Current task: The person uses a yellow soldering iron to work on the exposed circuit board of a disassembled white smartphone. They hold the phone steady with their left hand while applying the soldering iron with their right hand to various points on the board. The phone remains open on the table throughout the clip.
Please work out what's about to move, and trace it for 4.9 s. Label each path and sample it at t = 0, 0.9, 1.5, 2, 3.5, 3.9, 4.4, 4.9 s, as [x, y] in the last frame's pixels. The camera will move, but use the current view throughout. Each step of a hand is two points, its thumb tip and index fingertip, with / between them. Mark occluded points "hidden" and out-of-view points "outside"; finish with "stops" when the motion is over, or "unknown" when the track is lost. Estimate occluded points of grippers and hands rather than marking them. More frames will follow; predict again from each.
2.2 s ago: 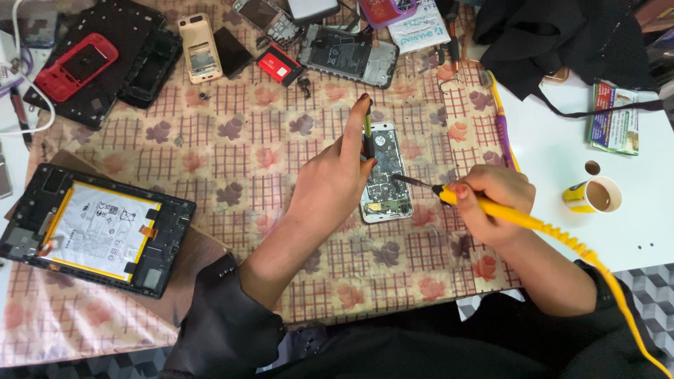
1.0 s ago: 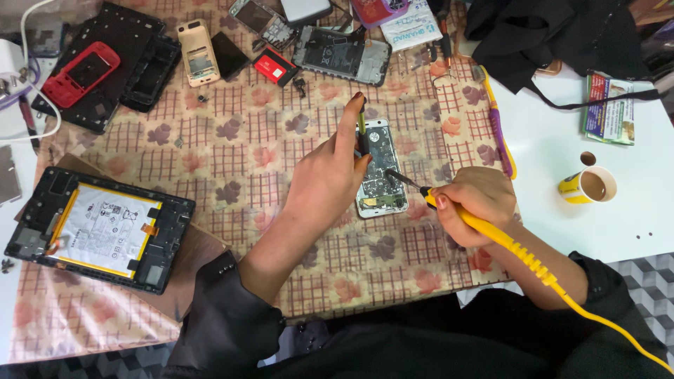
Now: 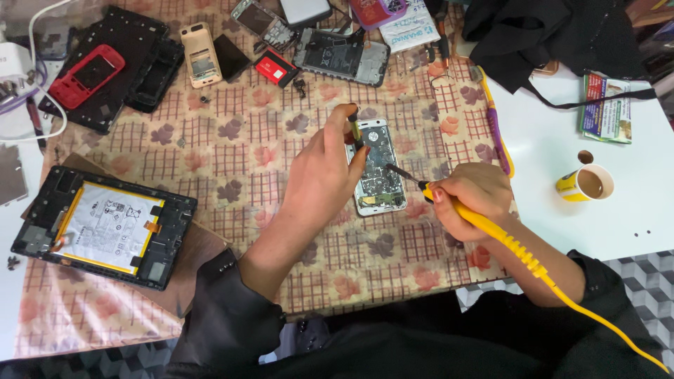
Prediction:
yellow soldering iron: [463, 211] [471, 201] [471, 204] [470, 204] [473, 200] [472, 195] [469, 196] [474, 182]
left hand: [364, 151]/[348, 107] [364, 152]/[347, 103] [366, 153]/[350, 104] [368, 156]/[357, 104] [364, 151]/[354, 109] [364, 158]/[364, 108] [369, 153]/[355, 115] [364, 151]/[358, 104]
right hand: [436, 186]/[439, 189] [444, 177]/[449, 180] [441, 179]/[448, 184] [439, 180]/[448, 185] [444, 176]/[451, 182] [445, 173]/[451, 178] [443, 173]/[450, 179] [453, 160]/[450, 170]

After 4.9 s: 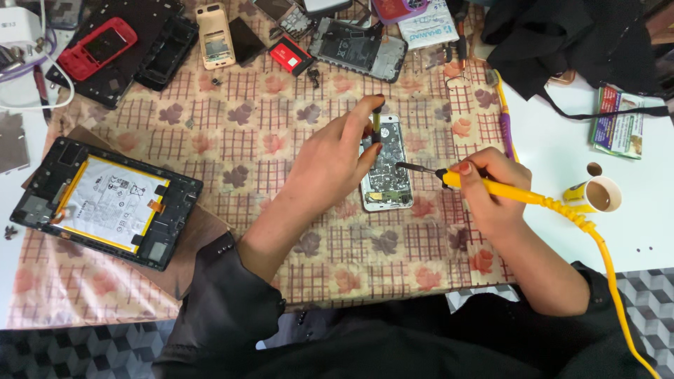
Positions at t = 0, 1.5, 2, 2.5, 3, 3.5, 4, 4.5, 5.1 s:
green and black precision screwdriver: [376, 136] [358, 131] [340, 124] [335, 123] [331, 132] [318, 149] [316, 157] stops
left hand: [378, 147]/[376, 99] [362, 136]/[343, 91] [340, 123]/[322, 80] [333, 121]/[316, 77] [331, 124]/[321, 84] [324, 148]/[309, 114] [324, 152]/[309, 119] [322, 148]/[309, 115] [325, 154]/[307, 119]

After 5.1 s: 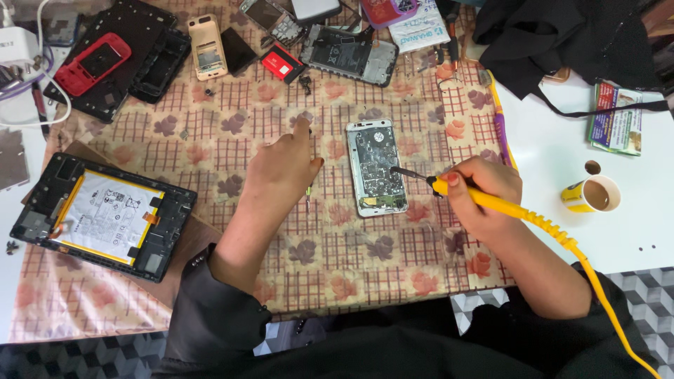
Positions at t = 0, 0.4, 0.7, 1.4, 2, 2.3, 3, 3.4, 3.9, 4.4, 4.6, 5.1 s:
left hand: [318, 162]/[299, 128] [319, 164]/[298, 129] [321, 168]/[297, 133] [420, 364]/[407, 359] [404, 331]/[386, 330] [409, 342]/[391, 337] [458, 349]/[448, 332] [467, 358]/[465, 341] [478, 351]/[486, 335] [473, 354]/[476, 345] [469, 360]/[472, 351] [425, 347]/[431, 332]

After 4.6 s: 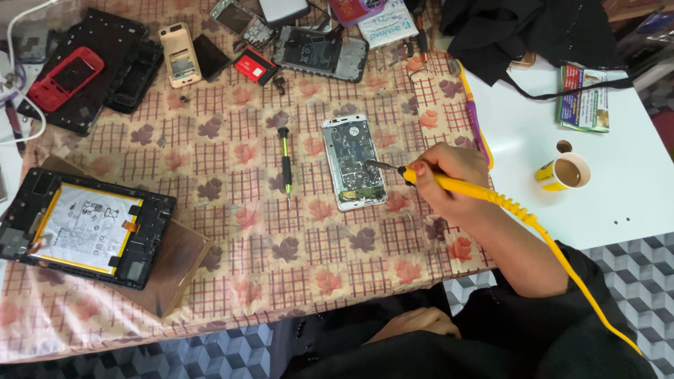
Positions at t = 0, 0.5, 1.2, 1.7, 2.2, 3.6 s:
left hand: [452, 347]/[454, 338] [406, 337]/[411, 321] [378, 257]/[345, 209] [380, 257]/[346, 211] [372, 251]/[344, 210] [368, 249]/[345, 211]

